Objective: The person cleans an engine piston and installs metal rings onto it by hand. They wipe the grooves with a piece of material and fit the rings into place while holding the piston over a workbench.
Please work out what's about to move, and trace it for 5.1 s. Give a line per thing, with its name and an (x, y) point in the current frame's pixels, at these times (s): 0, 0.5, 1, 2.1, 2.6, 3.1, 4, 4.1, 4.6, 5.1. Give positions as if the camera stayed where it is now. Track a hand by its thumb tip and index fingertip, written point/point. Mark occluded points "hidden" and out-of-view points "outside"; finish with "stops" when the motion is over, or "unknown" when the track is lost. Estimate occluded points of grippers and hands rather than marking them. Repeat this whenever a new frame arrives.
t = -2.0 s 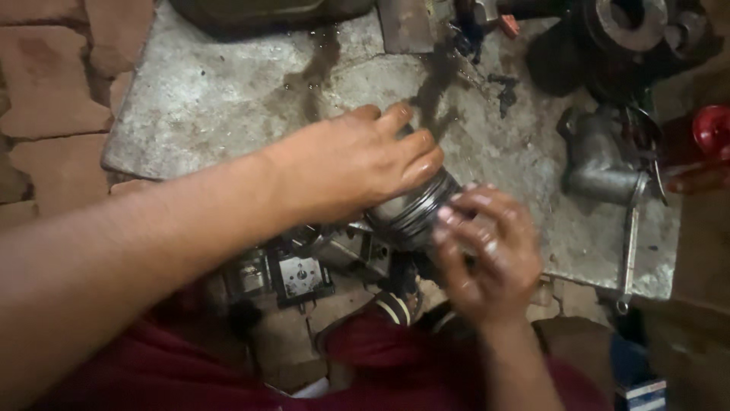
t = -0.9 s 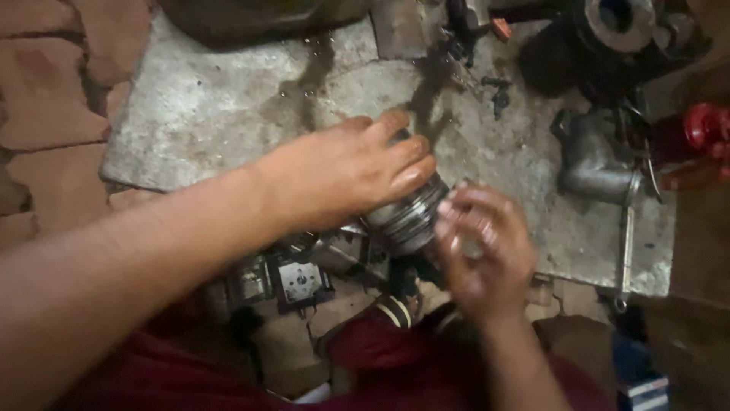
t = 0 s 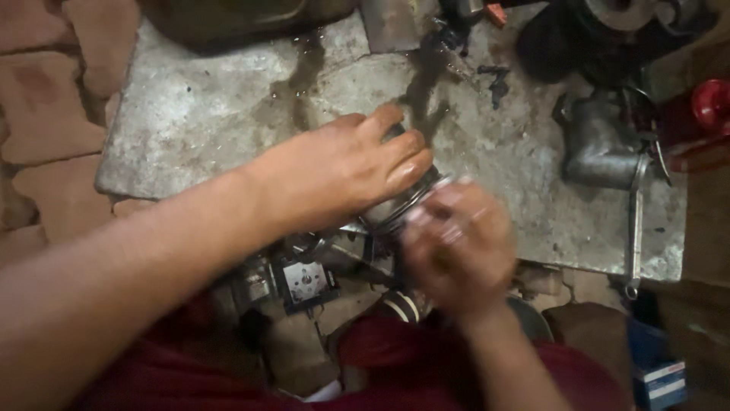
grooved metal engine piston: (395, 192) (397, 196) (402, 192) (401, 190) (400, 188) (401, 193) (406, 186) (409, 185) (402, 195) (405, 191)
small dark piece of sandpaper: hidden hidden hidden hidden hidden hidden (428, 226) (429, 227) (432, 200) (441, 207)
left hand: (374, 170)/(425, 147) (374, 172)/(427, 149) (373, 171)/(432, 148) (371, 170)/(431, 152) (370, 168)/(429, 150) (376, 178)/(428, 159) (373, 185)/(424, 159) (369, 199)/(427, 156) (403, 268)/(412, 157) (380, 259)/(419, 163)
right hand: (416, 226)/(418, 218) (432, 212)/(436, 206) (415, 237)/(420, 233) (450, 207)/(452, 211) (430, 229)/(435, 230) (444, 224)/(448, 219) (433, 233)/(446, 218) (423, 240)/(443, 220) (380, 269)/(439, 203) (393, 249)/(440, 203)

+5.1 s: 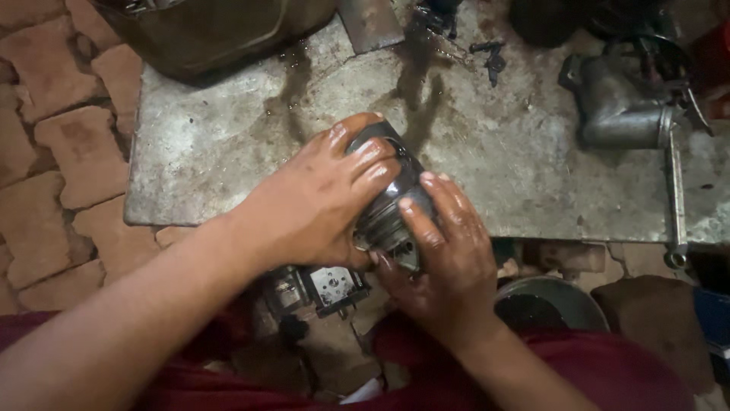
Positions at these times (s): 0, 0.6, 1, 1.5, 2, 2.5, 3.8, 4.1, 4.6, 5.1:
small dark piece of sandpaper: (415, 203) (409, 205) (414, 201) (419, 195) (424, 190) (405, 209) (418, 201) (439, 191) hidden hidden
right hand: (379, 250)/(408, 200) (377, 244)/(406, 201) (381, 243)/(432, 180) (384, 241)/(432, 180) (386, 241)/(431, 183) (389, 239)/(409, 199) (388, 246)/(421, 195) (398, 238)/(436, 187) (401, 237)/(437, 186) (399, 242)/(435, 197)

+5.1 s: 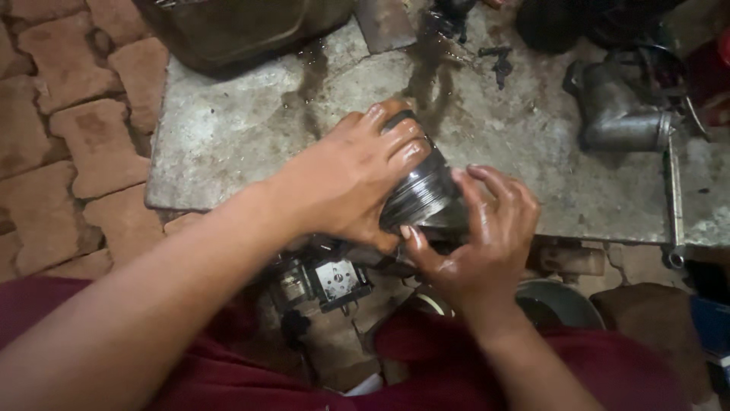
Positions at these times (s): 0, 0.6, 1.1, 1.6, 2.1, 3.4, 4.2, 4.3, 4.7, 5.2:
grooved metal engine piston: (408, 175) (407, 175) (408, 177) (405, 171) (405, 165) (404, 161) (401, 160) stops
small dark piece of sandpaper: hidden hidden hidden hidden hidden (453, 161) (421, 189) (431, 179) (409, 194) (422, 188)
left hand: (393, 244)/(419, 139) (395, 242)/(419, 142) (385, 246)/(411, 142) (385, 243)/(409, 144) (385, 232)/(404, 147) (392, 234)/(392, 154) (376, 222)/(388, 162) (377, 222)/(386, 162) stops
right hand: (413, 222)/(450, 177) (419, 215)/(450, 173) (397, 226)/(447, 170) (391, 230)/(446, 170) (392, 225)/(443, 167) (387, 231)/(462, 158) (385, 224)/(427, 178) (383, 223)/(434, 170) (386, 226)/(417, 186) (387, 227)/(437, 180)

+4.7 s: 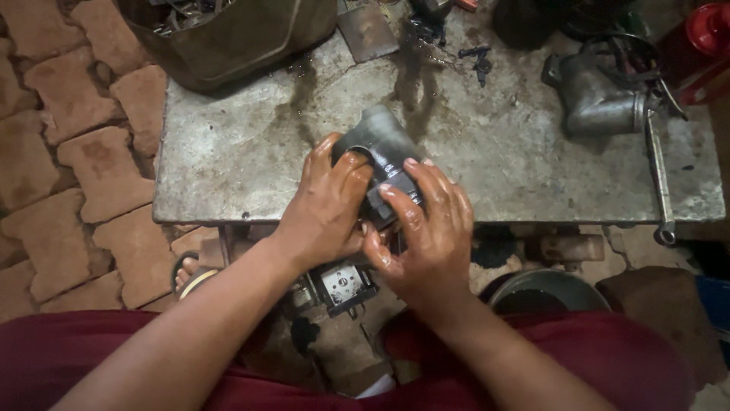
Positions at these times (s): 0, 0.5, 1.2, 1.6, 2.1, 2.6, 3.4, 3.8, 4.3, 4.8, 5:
grooved metal engine piston: (382, 166) (381, 163) (400, 151) (399, 152) (399, 154) (405, 151) (405, 153) (384, 162) stops
small dark piece of sandpaper: (391, 193) (403, 186) (440, 151) (433, 159) hidden hidden (448, 158) (407, 181) stops
left hand: (369, 223)/(368, 167) (368, 226)/(366, 166) (387, 230)/(373, 160) (379, 155)/(350, 115) (399, 110)/(383, 146) (400, 113)/(392, 143) (403, 114)/(385, 145) (393, 99)/(372, 130) (394, 97)/(374, 115) (390, 98)/(373, 111) (388, 100)/(373, 117)
right hand: (374, 226)/(396, 183) (375, 226)/(413, 176) (393, 212)/(454, 144) (397, 217)/(452, 145) (391, 217)/(427, 163) (397, 215)/(413, 178) (393, 215)/(459, 144) (382, 228)/(420, 164) (380, 225)/(409, 175) (374, 227)/(399, 182) (377, 224)/(423, 162)

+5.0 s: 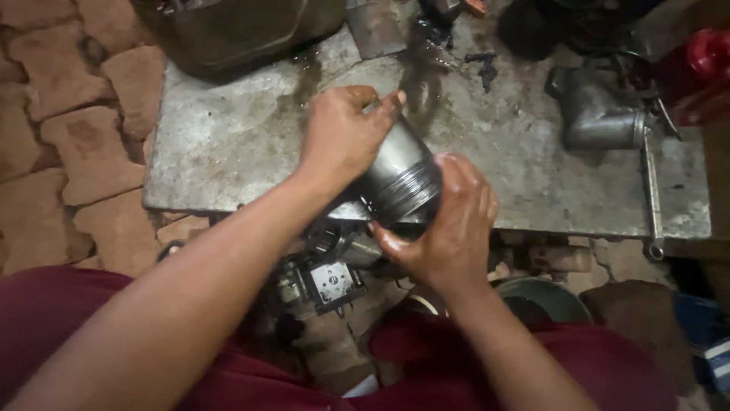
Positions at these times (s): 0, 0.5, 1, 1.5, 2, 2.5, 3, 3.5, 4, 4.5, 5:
small dark piece of sandpaper: (409, 184) (403, 188) (408, 188) (422, 175) (414, 179) (421, 175) (423, 171) (417, 176) (411, 182) (405, 187) (398, 189)
left hand: (398, 100)/(381, 116) (398, 98)/(380, 107) (403, 94)/(383, 103) (403, 93)/(380, 100) (398, 95)/(379, 110) (398, 94)/(380, 110) (397, 97)/(373, 124) (396, 97)/(378, 116) (393, 103)/(381, 118) (393, 93)/(367, 132) (392, 92)/(378, 127)
right hand: (379, 223)/(433, 162) (379, 221)/(398, 186) (378, 221)/(398, 187) (374, 218)/(409, 177) (375, 218)/(404, 175) (375, 217)/(408, 172) (374, 219)/(420, 164) (372, 220)/(432, 158) (375, 224)/(432, 163) (381, 224)/(384, 196) (379, 222)/(391, 189)

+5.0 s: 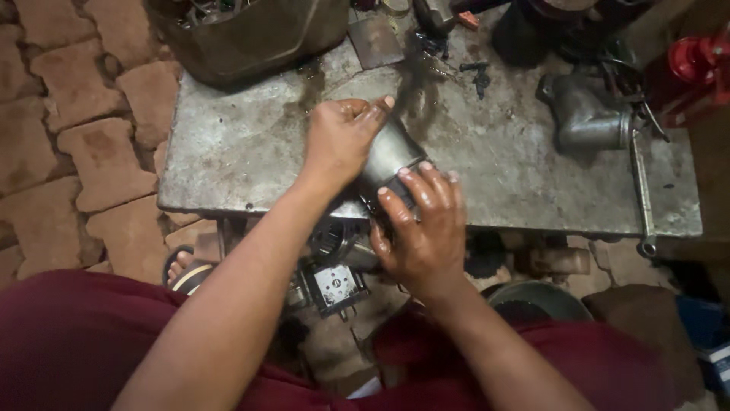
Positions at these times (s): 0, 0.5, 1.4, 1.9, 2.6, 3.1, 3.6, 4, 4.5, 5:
grooved metal engine piston: (383, 158) (385, 162) (389, 161) (389, 170) stops
small dark piece of sandpaper: (395, 190) (394, 196) (409, 184) (417, 178) hidden hidden hidden (410, 178) hidden hidden
left hand: (387, 102)/(375, 135) (389, 104)/(369, 139) stops
right hand: (378, 222)/(388, 188) (379, 221)/(393, 187) (383, 221)/(395, 186) (384, 230)/(427, 168) (374, 223)/(436, 158) (374, 222)/(431, 159) (376, 221)/(439, 155) (380, 223)/(420, 165) (381, 219)/(422, 168) (380, 224)/(428, 166)

